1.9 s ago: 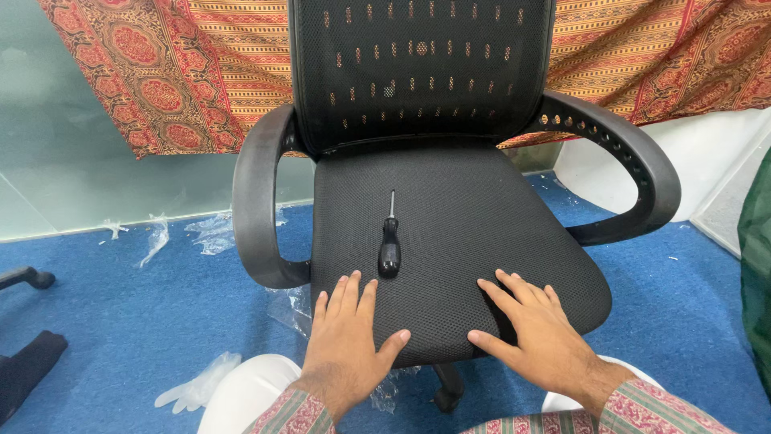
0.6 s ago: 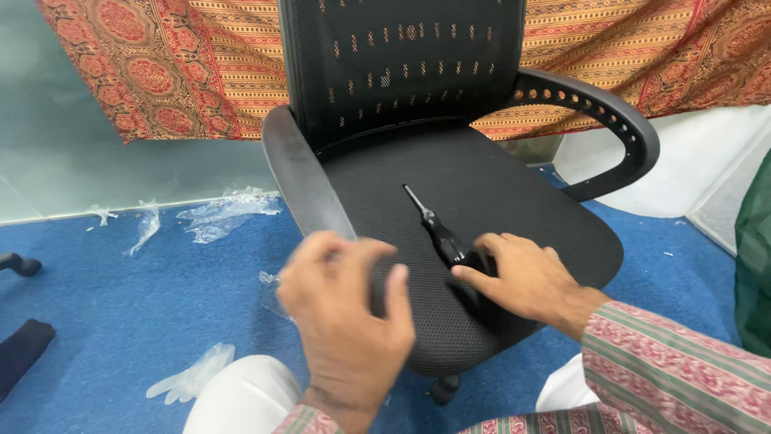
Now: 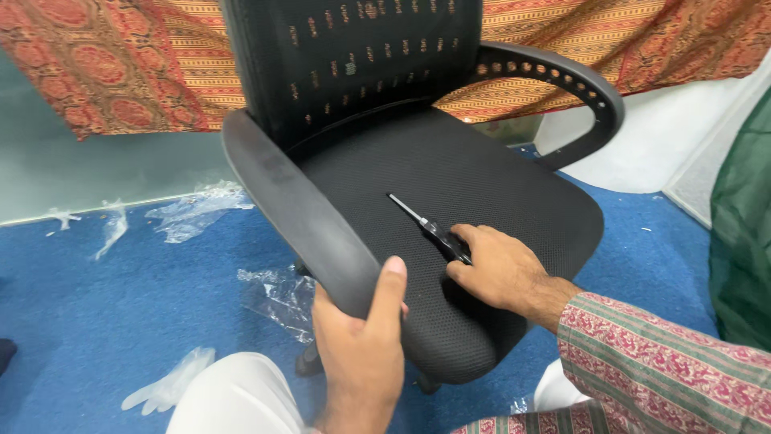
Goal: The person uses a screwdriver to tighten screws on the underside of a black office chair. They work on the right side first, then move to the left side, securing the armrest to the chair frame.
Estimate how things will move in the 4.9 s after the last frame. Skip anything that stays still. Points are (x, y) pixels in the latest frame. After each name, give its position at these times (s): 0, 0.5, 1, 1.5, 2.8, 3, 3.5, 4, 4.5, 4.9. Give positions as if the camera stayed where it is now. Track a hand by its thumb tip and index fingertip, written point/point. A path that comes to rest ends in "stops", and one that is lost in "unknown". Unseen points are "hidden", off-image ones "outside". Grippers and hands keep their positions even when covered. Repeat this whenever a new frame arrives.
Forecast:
black office chair: (373, 157) (380, 154) (376, 161) (381, 173) (407, 171) (400, 176) (410, 177) (412, 184) (416, 180) (405, 180)
black-handled screwdriver: (438, 234) (483, 255) (504, 236) (484, 245) (523, 180) (495, 195) (563, 184) (562, 276) (535, 291) (537, 295)
left hand: (396, 261)/(385, 273) (501, 296)/(464, 285) (402, 210)/(434, 233) (485, 248)/(485, 270) (345, 224)/(345, 271) (375, 234)/(325, 247) (431, 272)/(408, 246) (464, 313)/(450, 267) (394, 243)/(382, 272) (374, 223)/(387, 246)
right hand: (454, 268)/(457, 233) (492, 273)/(507, 279) (528, 252)/(510, 274) (530, 290)/(518, 298) (519, 205)/(528, 200) (491, 243)/(504, 207) (562, 236)/(569, 197) (518, 259)/(541, 271) (494, 268)/(519, 279) (493, 271)/(514, 278)

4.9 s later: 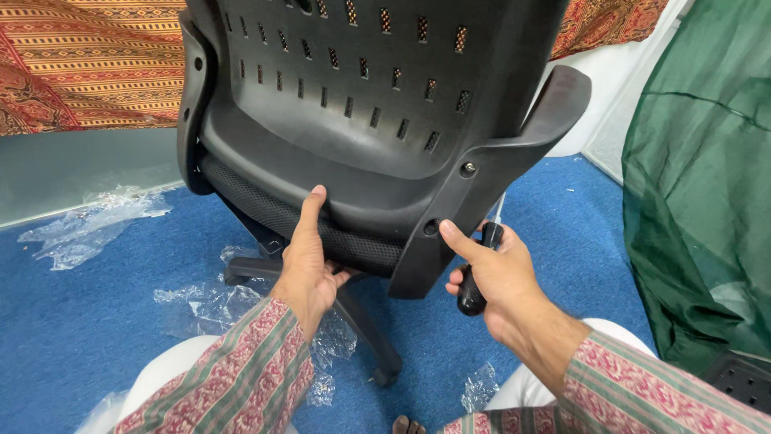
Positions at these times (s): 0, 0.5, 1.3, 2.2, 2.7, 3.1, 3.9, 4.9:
black office chair: (343, 145) (343, 120) (351, 128) (335, 133) (335, 124) (333, 124) (325, 127) (322, 128)
black-handled screwdriver: (489, 241) (497, 237) (504, 237) (494, 240) (491, 216) (498, 213) (518, 199) (522, 188)
left hand: (318, 190)/(332, 217) (344, 180)/(341, 231) (321, 151)/(306, 197) (238, 171)/(194, 236) (291, 248)/(285, 242) (270, 281)/(271, 274) (242, 166)/(178, 240) (442, 171)/(425, 124)
right hand: (445, 224)/(465, 230) (469, 214)/(476, 233) (461, 222)/(482, 225) (446, 235)/(470, 223) (444, 212)/(466, 205) (455, 211)/(471, 198) (479, 199)/(490, 193) (478, 189)/(503, 178)

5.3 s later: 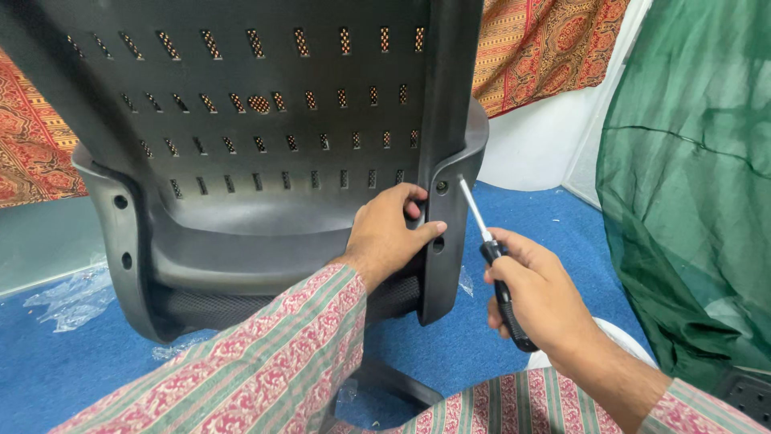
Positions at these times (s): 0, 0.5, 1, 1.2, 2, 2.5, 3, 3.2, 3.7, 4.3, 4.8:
black office chair: (292, 203) (291, 199) (289, 200) (288, 200) (290, 204) (280, 208) (285, 211) (283, 212) (279, 215) stops
black-handled screwdriver: (494, 257) (470, 248) (458, 242) (454, 243) (435, 243) (426, 252) (401, 270) (407, 271) (403, 276) (388, 282) (385, 290)
left hand: (440, 230)/(420, 197) (433, 230)/(420, 195) (429, 232)/(417, 197) (430, 234)/(417, 199) (457, 277)/(445, 238) (443, 294)/(432, 257) (409, 300)/(393, 260) (418, 303)/(393, 268) (409, 310)/(386, 304) (401, 300)/(381, 313) (372, 287)/(380, 313)
right hand: (493, 263)/(480, 241) (462, 250)/(447, 247) (454, 239)/(438, 246) (446, 241)/(434, 244) (470, 211)/(455, 234) (460, 152)/(435, 177) (459, 180)/(433, 204) (459, 180)/(433, 206) (487, 164)/(426, 205) (472, 170)/(425, 203) (473, 172)/(423, 208)

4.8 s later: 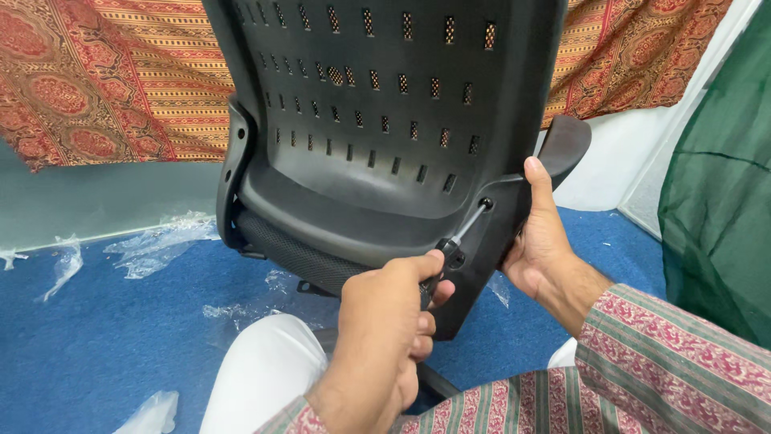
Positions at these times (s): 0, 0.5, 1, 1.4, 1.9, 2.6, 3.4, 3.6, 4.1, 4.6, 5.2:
left hand: (435, 248)/(439, 274) (440, 269)/(417, 261) (453, 254)/(435, 276) (419, 247)/(429, 267) (455, 272)/(450, 281) (476, 269)/(447, 285) (441, 261)/(462, 285) (440, 282)/(432, 290) (448, 274)/(435, 291) (462, 275)/(454, 310) (429, 266)/(429, 285)

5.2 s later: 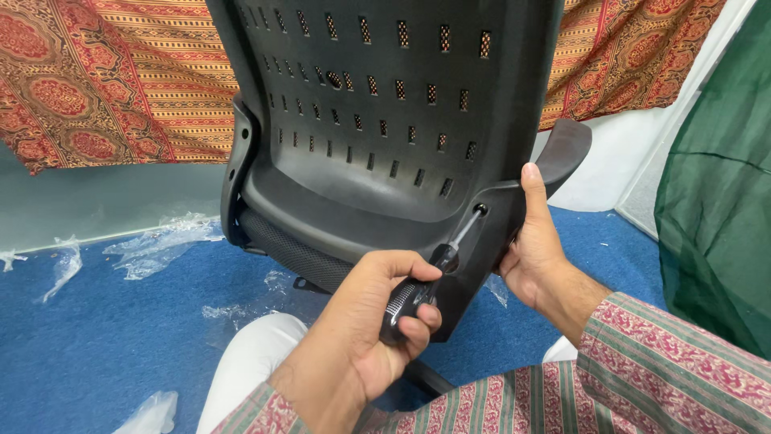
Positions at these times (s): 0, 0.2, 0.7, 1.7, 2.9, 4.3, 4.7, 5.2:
black-handled screwdriver: (440, 260) (440, 261) (460, 255) (441, 259) (434, 266) (453, 255) (453, 270) (445, 264)
left hand: (431, 264)/(430, 283) (429, 257)/(433, 289) (466, 283)/(450, 289) (431, 255)/(432, 275) (433, 292)/(420, 273) (455, 290)/(434, 263) (457, 297)/(441, 268) (447, 283)/(442, 269)

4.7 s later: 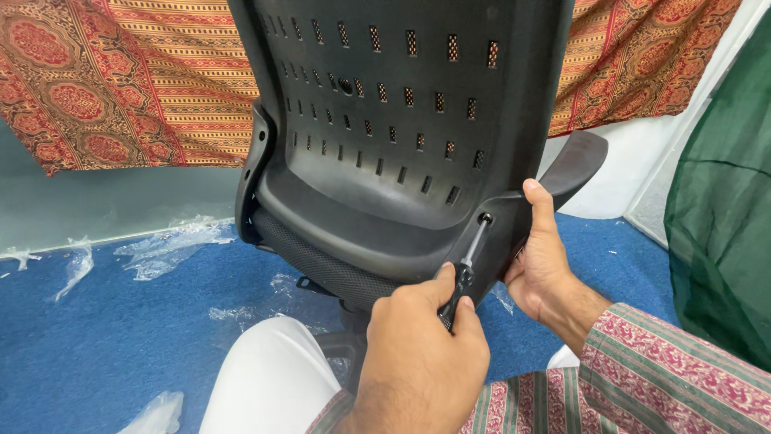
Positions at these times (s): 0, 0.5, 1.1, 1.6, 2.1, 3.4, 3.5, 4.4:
black-handled screwdriver: (461, 276) (454, 270) (444, 275) (440, 270) (442, 271) (431, 271) (431, 267) (430, 263)
left hand: (465, 303)/(449, 274) (454, 289)/(450, 275) (432, 278)/(441, 301) (424, 270)/(431, 294) (445, 293)/(431, 299) (428, 284)/(413, 269) (423, 286)/(414, 276) (434, 278)/(412, 276)
right hand: (534, 182)/(487, 209) (536, 182)/(487, 208) (535, 182)/(485, 205) (535, 178)/(493, 193) (518, 184)/(490, 198) stops

